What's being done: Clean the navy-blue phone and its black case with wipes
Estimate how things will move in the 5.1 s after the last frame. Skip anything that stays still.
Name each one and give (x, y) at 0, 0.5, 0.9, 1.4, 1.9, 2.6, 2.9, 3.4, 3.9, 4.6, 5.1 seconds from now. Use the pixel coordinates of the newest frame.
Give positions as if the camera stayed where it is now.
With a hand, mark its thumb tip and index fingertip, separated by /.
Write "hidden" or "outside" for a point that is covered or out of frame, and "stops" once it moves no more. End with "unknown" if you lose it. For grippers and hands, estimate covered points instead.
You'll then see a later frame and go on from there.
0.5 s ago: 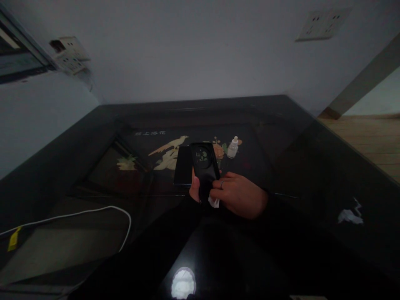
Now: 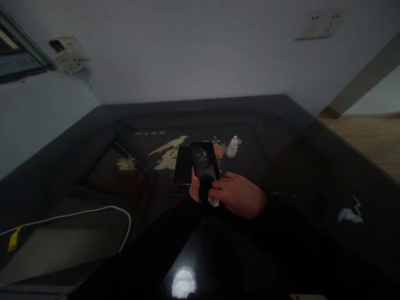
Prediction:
black phone case: (206, 171) (207, 171) (206, 172) (208, 178) (215, 184) (217, 187) (207, 176) (207, 178) (209, 179) (218, 189) (220, 192)
white cleaning wipe: (214, 199) (211, 205) (216, 180) (218, 172) (220, 166) (224, 168) (219, 185) (218, 179) (219, 181) (222, 168) (225, 163)
left hand: (195, 175)/(200, 163) (195, 174)/(200, 162) (201, 180)/(195, 159) (213, 191)/(212, 171) (219, 200)/(219, 175) (217, 205)/(219, 177) (209, 196)/(212, 170) (209, 193)/(212, 170) (212, 196)/(214, 170) (219, 216)/(220, 178) (221, 221)/(224, 185)
right hand: (214, 198)/(212, 201) (214, 200)/(211, 202) (222, 184)/(216, 184) (218, 175)/(217, 175) (220, 168)/(218, 164) (223, 171)/(222, 170) (223, 184)/(218, 184) (223, 183)/(219, 184) (223, 182)/(219, 183) (225, 169)/(222, 169) (227, 165)/(223, 166)

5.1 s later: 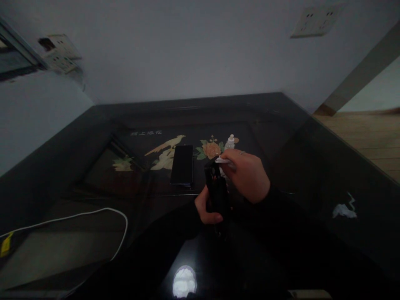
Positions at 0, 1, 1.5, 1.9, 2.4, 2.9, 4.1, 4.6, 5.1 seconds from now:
left hand: (218, 220)/(221, 184) (205, 201)/(215, 175) unknown
right hand: (224, 164)/(220, 165) (227, 161)/(223, 160) (220, 163)/(218, 164) (222, 163)/(219, 164) (220, 163)/(217, 164) (218, 164)/(210, 163) (224, 162)/(219, 162) (225, 167)/(223, 170) (220, 164)/(219, 162)

